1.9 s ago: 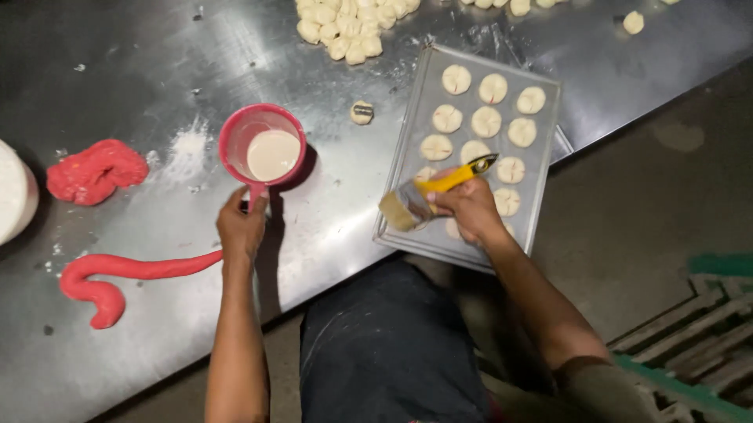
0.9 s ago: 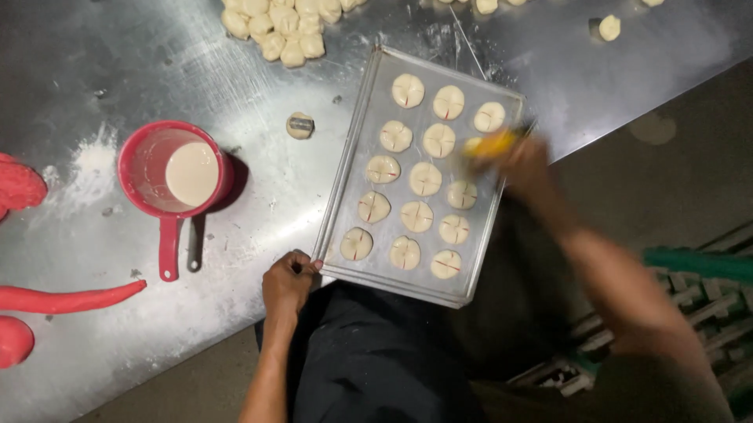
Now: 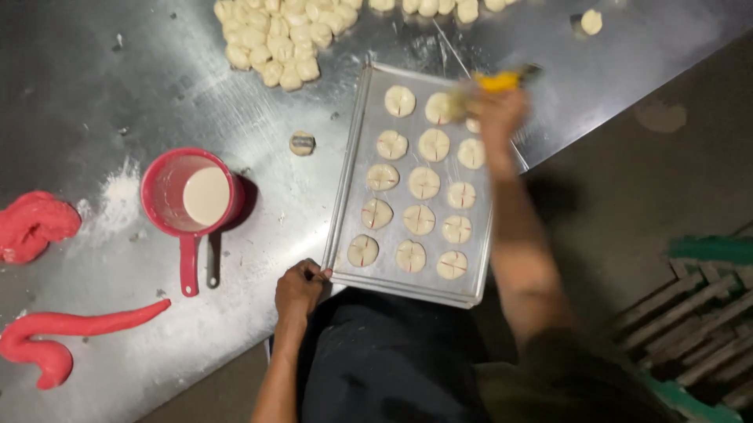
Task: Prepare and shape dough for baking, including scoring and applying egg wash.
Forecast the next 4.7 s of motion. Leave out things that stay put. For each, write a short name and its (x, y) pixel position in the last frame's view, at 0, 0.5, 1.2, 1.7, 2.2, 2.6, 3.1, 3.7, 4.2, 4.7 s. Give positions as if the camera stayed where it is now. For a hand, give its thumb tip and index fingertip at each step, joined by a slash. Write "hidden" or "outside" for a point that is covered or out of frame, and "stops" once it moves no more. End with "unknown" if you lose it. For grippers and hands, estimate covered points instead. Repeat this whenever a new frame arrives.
yellow-handled pastry brush: (494, 82) (412, 127) (494, 208) (470, 267) (454, 292) (185, 197) (116, 63) (111, 43) stops
pink plastic dipper: (189, 194) (189, 194) (189, 194) (189, 194) (189, 194) (189, 193) (110, 72) (114, 57) stops
metal tray of scored dough rounds: (420, 183) (412, 181) (410, 197) (404, 196) (402, 186) (402, 186) (402, 186) (412, 175) (372, 183) outside
left hand: (331, 270)/(318, 277) (324, 269)/(312, 281) (319, 282)/(305, 288) (318, 280)/(300, 291) (219, 320)/(222, 318) (198, 278)/(202, 270) (165, 146)/(172, 142) (333, 253)/(319, 244) (292, 282)/(294, 252) outside
right hand: (473, 84)/(480, 85) (400, 135)/(408, 140) (437, 201)/(438, 198) (452, 249)/(453, 252) (457, 274)/(473, 274) (224, 217)/(235, 182) (485, 272)/(487, 267) (473, 254)/(480, 250) (464, 244)/(454, 240) (111, 403)/(125, 397)

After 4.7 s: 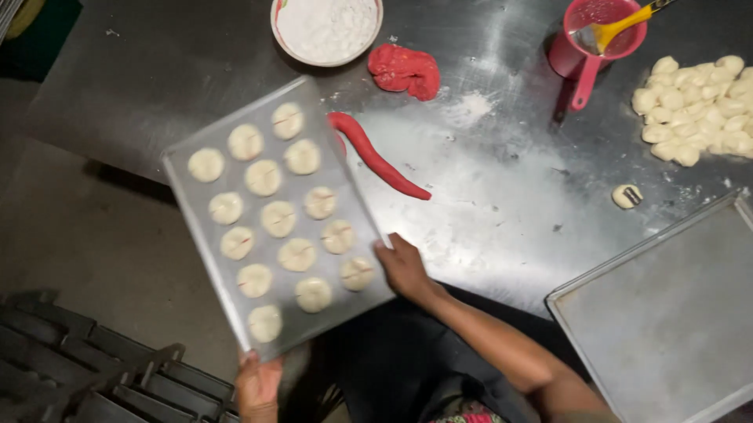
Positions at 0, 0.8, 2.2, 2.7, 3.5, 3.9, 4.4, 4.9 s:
metal tray of scored dough rounds: (279, 217) (179, 117) stops
long red dough rope: (362, 143) (367, 146) (417, 210) (421, 218) (422, 220) (415, 222) (388, 216) (388, 216)
left hand: (253, 353)/(250, 324) (315, 153)/(298, 128) (490, 251)/(496, 235) (484, 255)/(496, 248) (493, 254)/(495, 251) (479, 256)/(491, 237) (375, 238)/(378, 217) (357, 251)/(360, 234)
right hand: (379, 244)/(377, 247) (407, 211)/(431, 187) (505, 271)/(509, 257) (501, 269)/(504, 264) (497, 264)/(506, 260) (556, 279)/(564, 269) unknown

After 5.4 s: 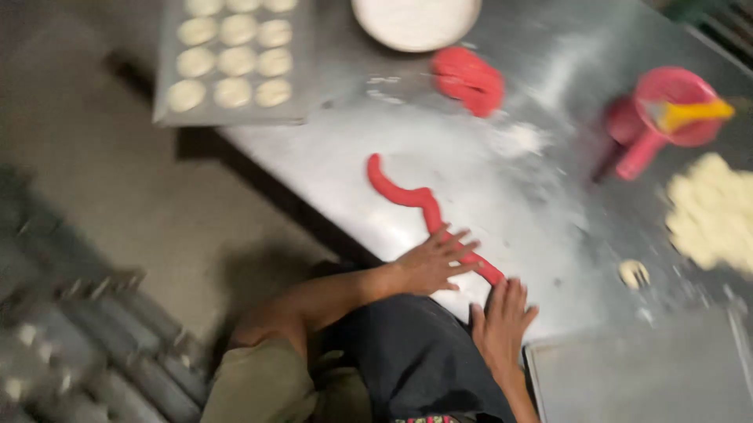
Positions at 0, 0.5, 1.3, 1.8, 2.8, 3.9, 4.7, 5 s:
yellow-handled pastry brush: hidden (673, 130) (673, 130) (673, 130) hidden (688, 75) (746, 75) (746, 75)
pink plastic dipper: hidden (658, 125) (658, 125) (658, 125) (658, 125) (666, 64) (726, 59) (726, 59)
plain metal baking tray: (641, 376) (641, 376) outside outside outside stops
long red dough rope: (435, 226) (433, 220) (470, 210) (470, 210) (424, 158) (492, 241) (480, 209) (468, 248)
left hand: (458, 292)/(483, 264) (491, 272)/(513, 236) (515, 301)/(516, 293) (570, 378)/(587, 371) (412, 200)/(409, 154) (584, 112)/(582, 116) (579, 238)/(582, 216) (689, 172)/(677, 147)
right hand: (476, 303)/(505, 277) (508, 272)/(544, 266) outside outside (502, 235)/(535, 212) (550, 386)/(564, 379) (636, 331)/(647, 321) (686, 257)/(683, 253)

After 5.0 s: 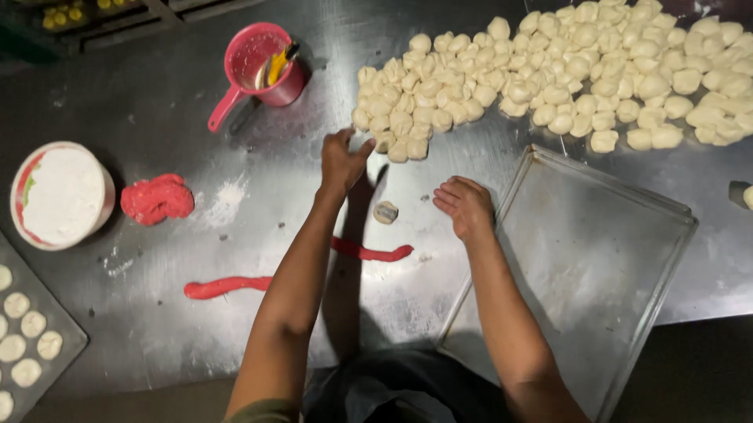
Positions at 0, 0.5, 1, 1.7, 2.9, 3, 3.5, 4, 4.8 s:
long red dough rope: (329, 244) (329, 244) (329, 244) (329, 244) (329, 244) (329, 244) (329, 244) (329, 244) (330, 386)
large clump of white dough pieces: (374, 118) (401, 103) (327, 164) (296, 291) stops
small clump of white dough pieces: (406, 145) (416, 151) (371, 190) (366, 269) stops
oblong clump of white dough pieces: hidden hidden hidden (455, 135) (310, 249) stops
loose clump of white dough pieces: hidden hidden hidden hidden (433, 151) (433, 151) (394, 156) (363, 186) (257, 251)
left hand: (373, 144)/(353, 133) (416, 111)/(396, 110) (329, 153)/(324, 145) (473, 80)/(443, 87) (247, 283)/(236, 253) (244, 267)/(231, 241) (385, 185)/(374, 107) (342, 201)/(352, 161) (252, 400)/(234, 386)
right hand: (450, 185)/(450, 180) (429, 138)/(444, 153) (402, 194)/(411, 184) (509, 134)/(507, 148) (370, 308)/(373, 295) (424, 307)/(422, 295) (447, 209)/(474, 176) (389, 207)/(387, 182) (442, 345)/(441, 319)

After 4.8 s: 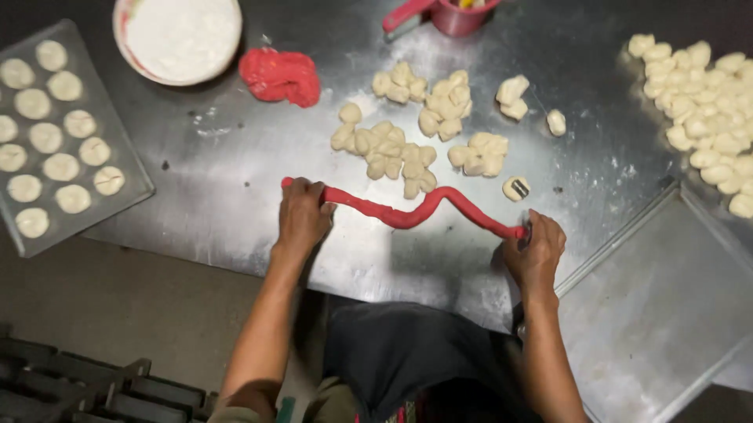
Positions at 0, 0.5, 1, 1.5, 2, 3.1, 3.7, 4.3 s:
long red dough rope: (406, 220) (407, 209) (407, 209) (407, 209) (400, 218) (440, 235) stops
round white dough piece: (349, 114) (350, 102) (348, 122) (125, 82) (355, 236) (460, 251) (500, 288) (476, 266)
small red dough piece: hidden hidden hidden hidden hidden (561, 266) (498, 290) (480, 268)
left hand: (332, 203)/(323, 184) (351, 104)/(340, 88) (340, 128)/(343, 115) (151, 97)/(137, 81) (344, 227)/(363, 226) (454, 251)/(460, 240) (493, 287)/(493, 273) (482, 267)/(481, 261)
right hand: (511, 233)/(527, 209) (503, 268)/(506, 252) (513, 241)/(514, 228) (353, 159)/(350, 148) (536, 258)/(549, 242) (566, 279)/(558, 261) (507, 286)/(498, 273) (487, 281)/(487, 259)

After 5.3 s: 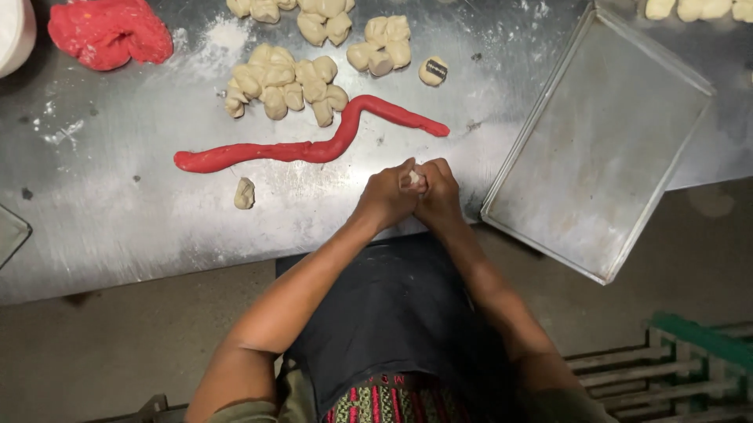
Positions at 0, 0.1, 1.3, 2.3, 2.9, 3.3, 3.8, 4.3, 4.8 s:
plain metal baking tray: (600, 143) (600, 143) (600, 143) (600, 143) (595, 140) (582, 144) (547, 147) stops
long red dough rope: (324, 150) (324, 150) (324, 150) (324, 150) (324, 150) (324, 150) (324, 150) (279, 133) (269, 136)
round white dough piece: (415, 179) (417, 181) (453, 174) (664, 69) (633, 82) stops
small white dough piece: (244, 193) (244, 193) (244, 193) (244, 193) (244, 193) (244, 193) (239, 201) (283, 181) (299, 175)
left hand: (408, 189)/(411, 162) (413, 195)/(416, 162) (304, 204)/(307, 189) (409, 182)/(413, 174) (504, 189)/(481, 180) (451, 202)/(439, 178) (277, 199)/(257, 178) (270, 184)/(276, 177) (298, 179)/(296, 165)
right hand: (407, 184)/(413, 173) (413, 182)/(418, 173) (460, 126)/(498, 112) (656, 77)/(675, 58) (656, 230)/(611, 214) (570, 154)/(591, 161) (416, 141)/(421, 113) (447, 138)/(448, 121) (418, 131)/(430, 113)

